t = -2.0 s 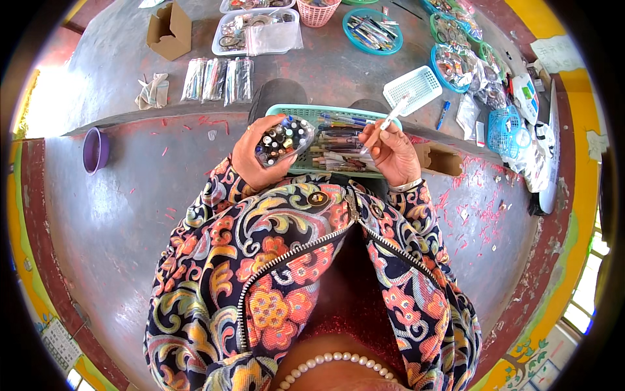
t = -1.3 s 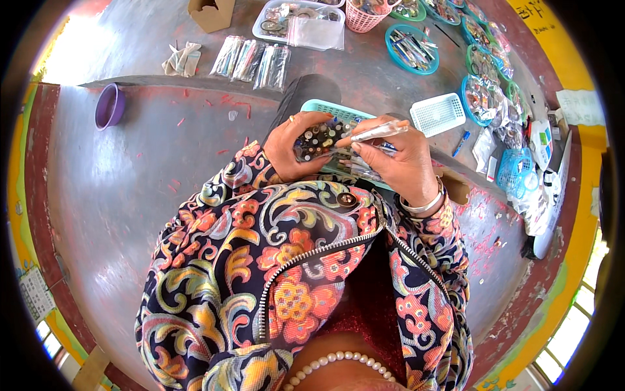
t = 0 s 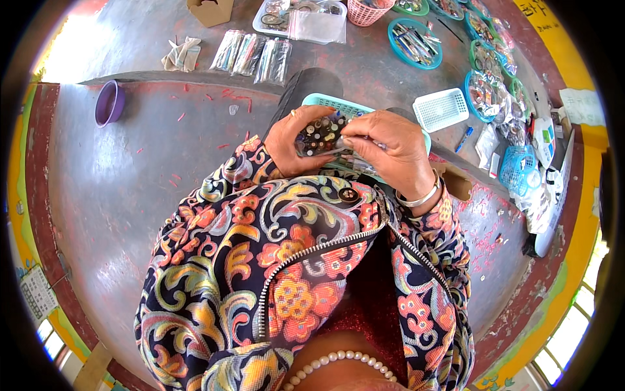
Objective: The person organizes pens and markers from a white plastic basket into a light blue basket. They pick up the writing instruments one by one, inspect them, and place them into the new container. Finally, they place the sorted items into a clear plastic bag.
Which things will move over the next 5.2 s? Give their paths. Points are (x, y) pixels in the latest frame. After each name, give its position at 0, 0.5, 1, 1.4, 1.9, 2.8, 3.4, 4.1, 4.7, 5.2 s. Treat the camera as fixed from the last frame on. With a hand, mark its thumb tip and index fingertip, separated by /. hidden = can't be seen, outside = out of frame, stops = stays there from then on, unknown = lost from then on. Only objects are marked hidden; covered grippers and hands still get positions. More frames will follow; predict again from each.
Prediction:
white pen: hidden hidden hidden hidden (414, 154) (415, 136) (364, 144) (337, 149) hidden hidden
right hand: (351, 144)/(349, 134) (349, 149)/(347, 142) (401, 136)/(399, 127) (381, 173)/(382, 162) (419, 150)/(429, 129) (448, 130)/(460, 113) (373, 153)/(383, 134) (351, 152)/(349, 143) (357, 155)/(342, 142) (387, 157)/(385, 145)

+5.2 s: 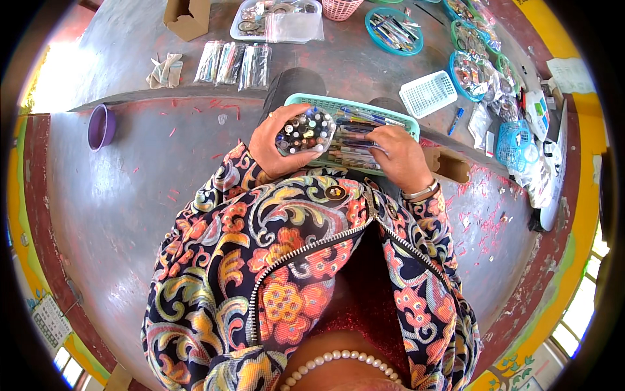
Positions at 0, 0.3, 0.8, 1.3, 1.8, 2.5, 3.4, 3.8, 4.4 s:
dark blue pen: hidden hidden (364, 129) (402, 135) (400, 128) (346, 141) (336, 153) hidden hidden
right hand: (375, 148)/(371, 137) (373, 152)/(368, 138) (386, 142)/(387, 121) (418, 122)/(429, 97) (427, 116)/(433, 96) (356, 148)/(357, 121) (327, 158)/(327, 148) (325, 159)/(322, 152) (327, 160)/(319, 152)

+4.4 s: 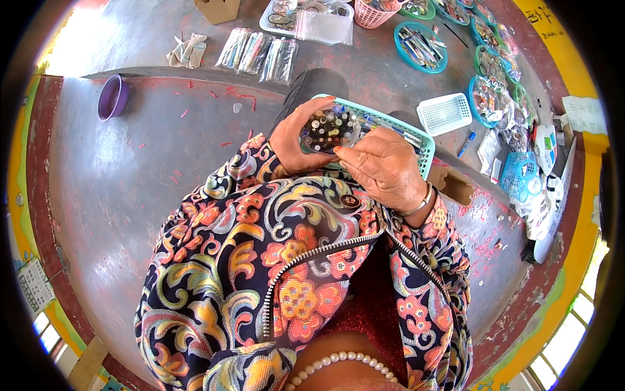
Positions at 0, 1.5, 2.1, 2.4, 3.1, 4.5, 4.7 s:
clear plastic bag of pens: (329, 130) (323, 128) (331, 129) (331, 126) (339, 133) (338, 121) (336, 118)
pale lavender pen: hidden hidden (410, 154) (413, 145) (384, 127) hidden hidden
left hand: (334, 158)/(331, 99) (327, 156)/(331, 99) (333, 149)/(329, 136) (333, 149)/(339, 140) (340, 157)/(348, 150) stops
right hand: (346, 164)/(341, 155) (394, 177)/(398, 168) (412, 154)/(433, 118) (421, 142)/(441, 112) (384, 137)/(398, 103) (360, 143)/(351, 134) (359, 139)/(349, 133)

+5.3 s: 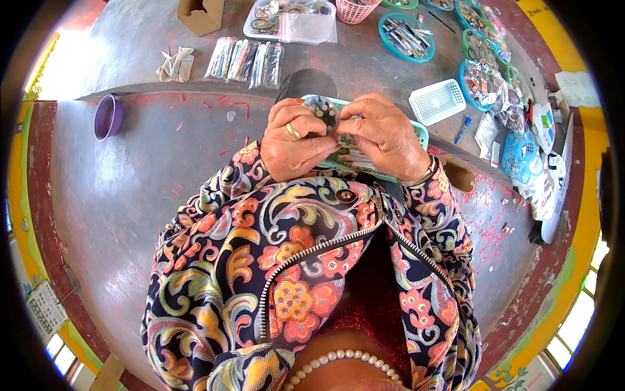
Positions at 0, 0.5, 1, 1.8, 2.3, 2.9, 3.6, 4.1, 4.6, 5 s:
clear plastic bag of pens: (322, 118) (327, 119) (322, 119) (326, 123) (327, 125) (333, 130) (334, 130) (332, 127) stops
pale blue-white pen with clip: hidden hidden hidden hidden hidden (408, 128) (377, 131) (378, 128) (357, 139) (362, 136)
right hand: (355, 136)/(345, 130) (362, 136)/(351, 126) (359, 145)/(347, 130) (392, 155)/(389, 152) (379, 164)/(377, 153) (404, 138)/(445, 93) (377, 140)/(403, 98) (375, 135)/(399, 99) (359, 145)/(368, 118) (363, 140)/(369, 111)

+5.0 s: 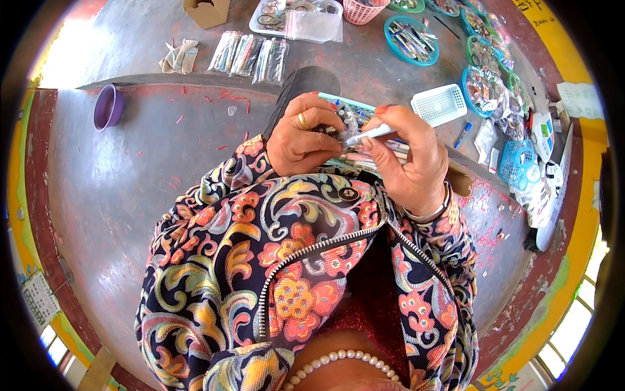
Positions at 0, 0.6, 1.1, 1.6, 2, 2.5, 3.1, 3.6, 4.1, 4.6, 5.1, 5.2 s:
clear plastic bag of pens: (339, 121) (337, 117) (336, 116) (338, 119) (333, 118) (332, 115) (330, 112) (330, 110) (328, 110) (325, 106) stops
pale blue-white pen with clip: (368, 135) (373, 125) (391, 125) (381, 131) (369, 124) hidden hidden hidden hidden hidden hidden hidden
left hand: (334, 157)/(336, 149) (329, 148)/(338, 143) (326, 150)/(340, 142) (329, 150)/(337, 145) (325, 149)/(339, 149) (325, 151)/(337, 146) (326, 149)/(335, 140) (328, 139)/(333, 134) (329, 138)/(329, 133) (323, 127)/(329, 122) (327, 141)/(334, 134) (326, 141)/(333, 134)
right hand: (369, 140)/(377, 110) (370, 133)/(389, 107) (389, 133)/(423, 104) (378, 137)/(399, 108) (369, 131)/(375, 97) (352, 137)/(349, 119) (353, 140)/(351, 131) (350, 134)/(349, 124) (331, 149)/(340, 83) (325, 140)/(323, 93) (347, 132)/(345, 105) (347, 131)/(345, 111)

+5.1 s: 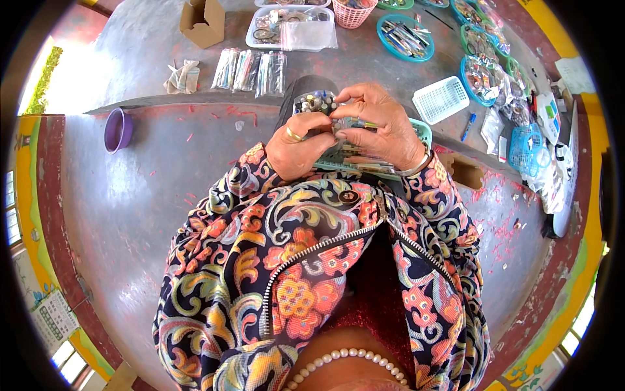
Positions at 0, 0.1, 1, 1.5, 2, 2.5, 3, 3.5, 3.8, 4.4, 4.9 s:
clear plastic bag of pens: (317, 111) (318, 112) (322, 114) (319, 114) (350, 115) (351, 116) (348, 121) (348, 130) (343, 133) (346, 138) (348, 140)
left hand: (327, 147)/(333, 139) (327, 147)/(333, 139) (325, 138)/(324, 133) (314, 149)/(292, 85) (346, 143)/(344, 99) (348, 137)/(345, 104) (349, 125)/(346, 101) (341, 138)/(347, 107) (342, 136)/(350, 109) (346, 148)/(354, 115) (343, 153)/(352, 115)
right hand: (344, 136)/(339, 110) (345, 135)/(340, 116) (336, 141)/(332, 89) (326, 143)/(322, 104) (350, 120)/(351, 99) (358, 114)/(350, 92) (352, 115)/(351, 95) (390, 74)/(362, 61) (376, 82)/(349, 77) (363, 93)/(340, 87) (385, 92)/(358, 93)

